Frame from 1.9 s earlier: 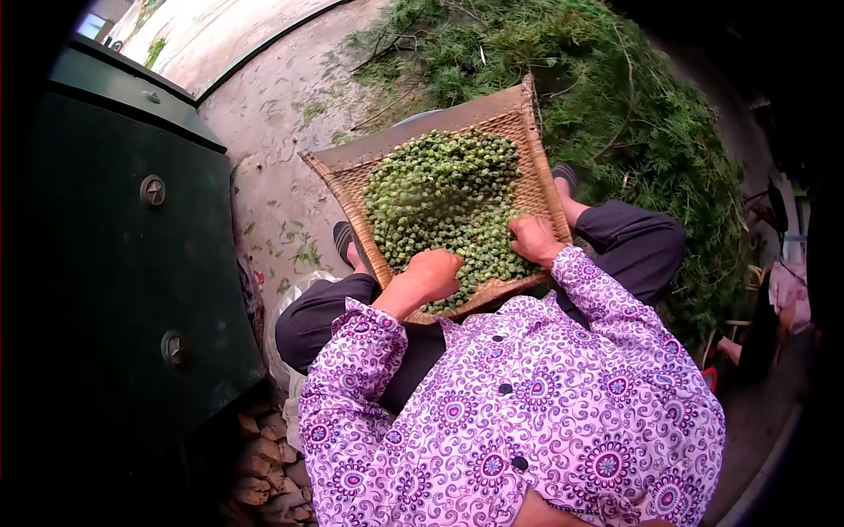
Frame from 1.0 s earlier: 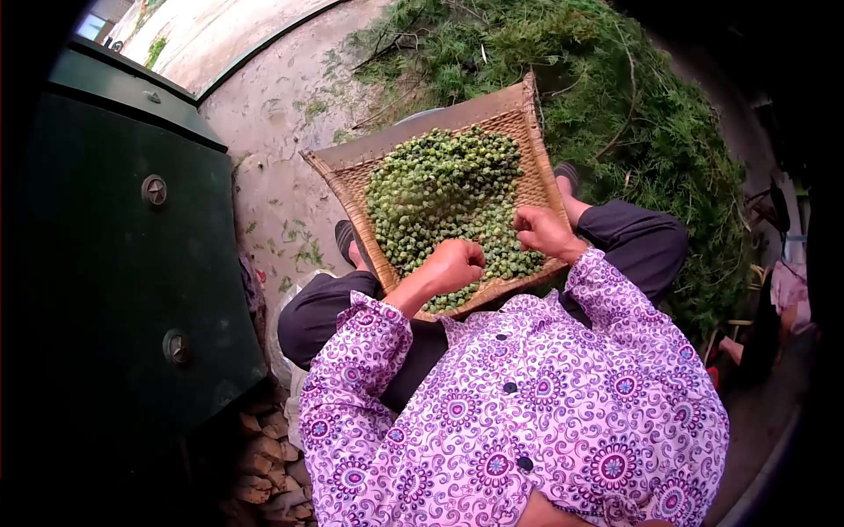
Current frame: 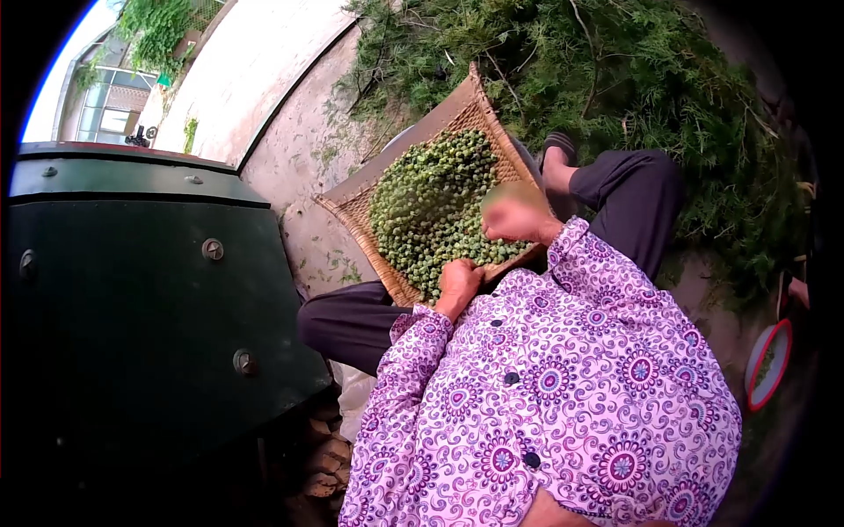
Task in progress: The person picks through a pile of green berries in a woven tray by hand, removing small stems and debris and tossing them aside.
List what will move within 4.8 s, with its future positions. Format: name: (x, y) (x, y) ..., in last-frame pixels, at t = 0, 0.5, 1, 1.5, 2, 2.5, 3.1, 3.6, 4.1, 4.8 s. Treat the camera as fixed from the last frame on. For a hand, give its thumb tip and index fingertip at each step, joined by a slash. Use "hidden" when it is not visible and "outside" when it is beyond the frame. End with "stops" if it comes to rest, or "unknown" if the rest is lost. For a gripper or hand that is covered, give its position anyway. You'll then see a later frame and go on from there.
left hand: (480, 271)/(476, 270) (479, 266)/(473, 268) (480, 219)/(480, 207) (481, 246)/(483, 238) (447, 224)/(424, 220) (441, 218)/(418, 222) (456, 236)/(459, 236) (447, 230)/(440, 225) (434, 216)/(433, 218) (450, 189)/(447, 161)
right hand: (488, 235)/(488, 231) (499, 217)/(497, 219) (489, 223)/(487, 219) (533, 100)/(524, 101) (515, 86)/(518, 75) (515, 103)/(517, 91) (516, 108)/(519, 97) (508, 117)/(512, 110) (512, 124)/(516, 116) (514, 112)/(513, 111)

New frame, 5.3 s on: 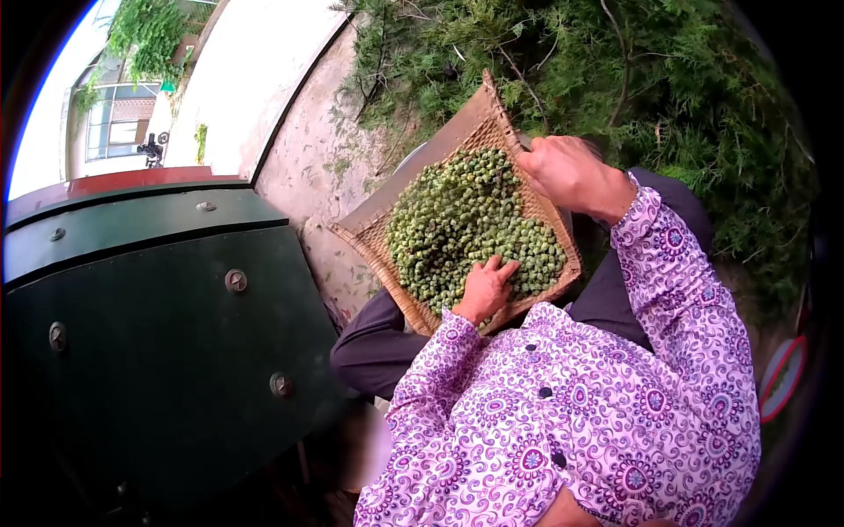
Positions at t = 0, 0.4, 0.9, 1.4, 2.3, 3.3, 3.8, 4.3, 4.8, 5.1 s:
left hand: (505, 288)/(515, 263) (477, 265)/(479, 257) (478, 235)/(478, 232) (492, 188)/(493, 184) (501, 274)/(502, 278) (471, 287)/(473, 284) (476, 291)/(472, 298) (467, 285)/(469, 289) (421, 289)/(419, 278) (477, 284)/(474, 277)
right hand: (540, 172)/(539, 169) (539, 173)/(538, 171) (538, 181)/(539, 177) (537, 183)/(534, 182) (537, 210)/(533, 206) (513, 280)/(510, 270) (511, 283)/(510, 271) (500, 297)/(487, 273) (496, 283)/(489, 263) (494, 279)/(490, 260)

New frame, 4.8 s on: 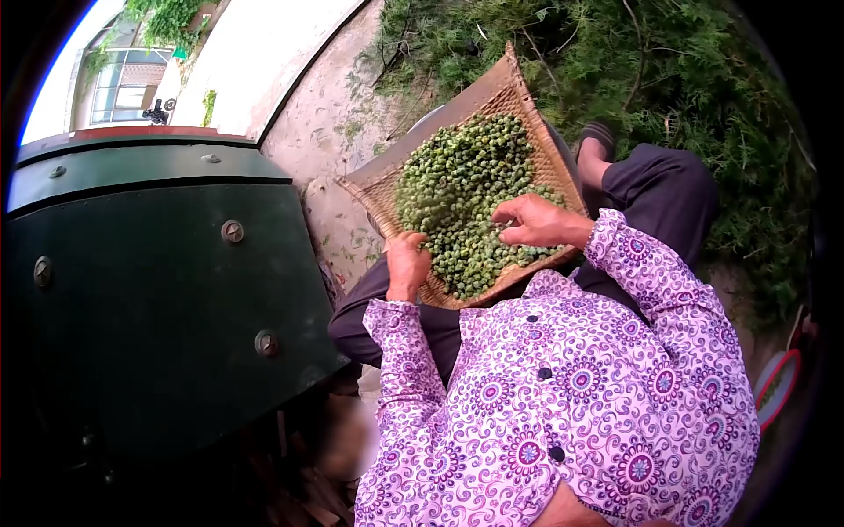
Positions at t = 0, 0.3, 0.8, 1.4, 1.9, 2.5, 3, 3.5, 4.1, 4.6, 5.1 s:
left hand: (423, 248)/(422, 236) (481, 250)/(478, 243) (470, 244)/(472, 243) (428, 262)/(425, 261) (477, 271)/(475, 273) (487, 249)/(488, 247) (417, 259)/(416, 250) (510, 195)/(501, 177) (509, 182)/(509, 180) (532, 185)/(533, 186) (543, 171)/(535, 170)
right hand: (504, 238)/(497, 220) (503, 235)/(498, 218) (503, 239)/(494, 219) (528, 231)/(525, 231) (520, 239)/(523, 232) (499, 246)/(493, 246) (534, 145)/(527, 127) (559, 124)/(562, 118) (568, 124)/(567, 118) (567, 133)/(569, 121) (570, 136)/(568, 124)

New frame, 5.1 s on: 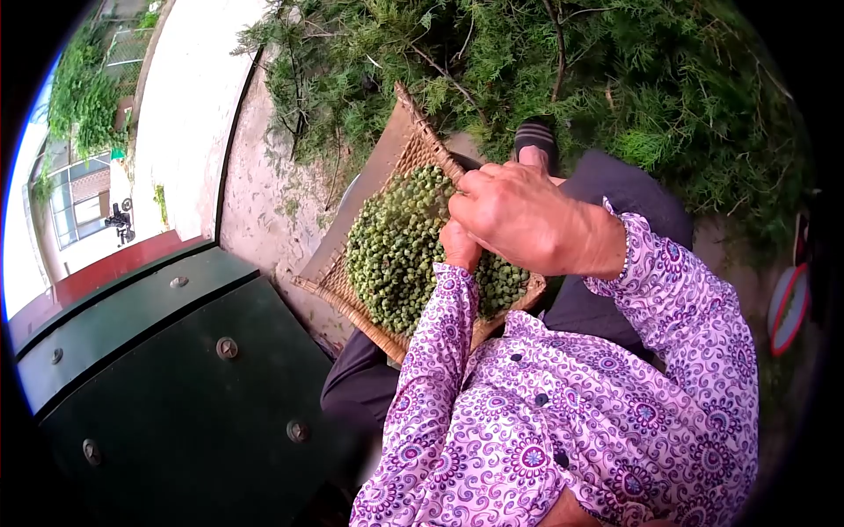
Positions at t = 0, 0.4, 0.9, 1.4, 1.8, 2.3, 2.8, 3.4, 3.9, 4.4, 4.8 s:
left hand: (482, 213)/(474, 212) (476, 214)/(470, 212) (405, 291)/(405, 291) (436, 282)/(413, 260) (471, 234)/(452, 212) (474, 321)/(471, 305) (450, 242)/(445, 234) (457, 228)/(458, 232) (468, 227)/(467, 205) (464, 202)/(448, 190) (436, 239)/(437, 240)
right hand: (484, 228)/(478, 214) (486, 221)/(480, 209) (479, 237)/(482, 223) (455, 230)/(455, 216) (449, 234)/(450, 219) (451, 238)/(453, 229) (458, 232)/(459, 221) (463, 224)/(463, 213) (430, 226)/(424, 202) (439, 197)/(453, 182) (441, 210)/(430, 181)

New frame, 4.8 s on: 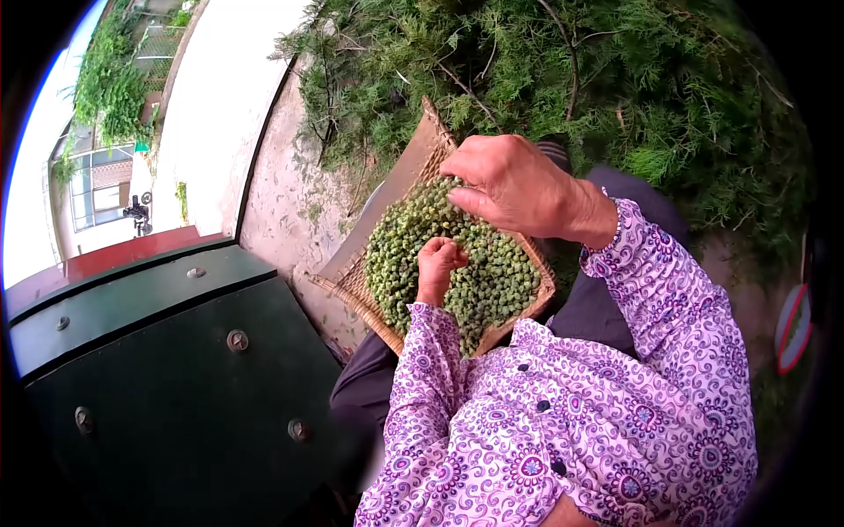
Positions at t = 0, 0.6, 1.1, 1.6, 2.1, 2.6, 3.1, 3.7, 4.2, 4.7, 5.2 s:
left hand: (453, 242)/(455, 243) (435, 275)/(437, 276) (448, 311)/(449, 309) (460, 315)/(459, 318) (437, 349)/(438, 350) (430, 349)/(430, 350) (433, 343)/(436, 348) (432, 336)/(439, 333) (424, 332)/(431, 335) (427, 332)/(431, 332) (445, 328)/(450, 327)
right hand: (462, 196)/(453, 171) (461, 259)/(458, 256) (484, 272)/(485, 261) (486, 295)/(484, 278) (443, 337)/(436, 334) (467, 329)/(463, 323) (468, 331)/(466, 324) (438, 347)/(439, 344) (444, 305)/(444, 300) (454, 302)/(457, 298) (453, 346)/(447, 321)

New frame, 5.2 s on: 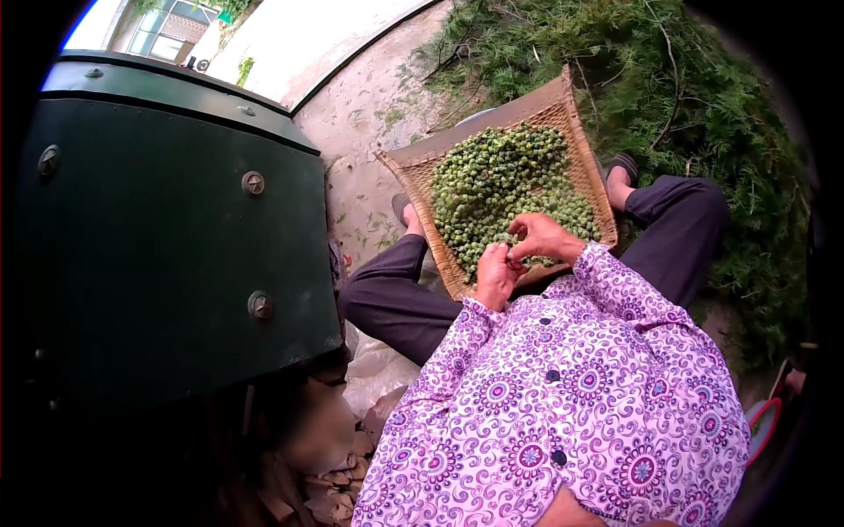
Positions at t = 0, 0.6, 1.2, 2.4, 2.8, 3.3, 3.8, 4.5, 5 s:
small green berry with stem: hidden hidden hidden (544, 169) (522, 173) hidden hidden hidden hidden
left hand: (503, 241)/(509, 243) (464, 230)/(462, 231) (295, 190)/(306, 187) (468, 137)/(472, 131) (524, 178)/(526, 174) (522, 208)/(522, 201) (522, 200)/(520, 193) (511, 234)/(530, 222) (507, 245)/(517, 232)
right hand: (512, 253)/(510, 233) (534, 247)/(526, 243) (551, 217)/(552, 212) (541, 171)/(545, 176) (525, 165)/(525, 169) (571, 157)/(564, 153) (546, 186)/(545, 188) (608, 149)/(605, 135) (559, 219)/(561, 210)

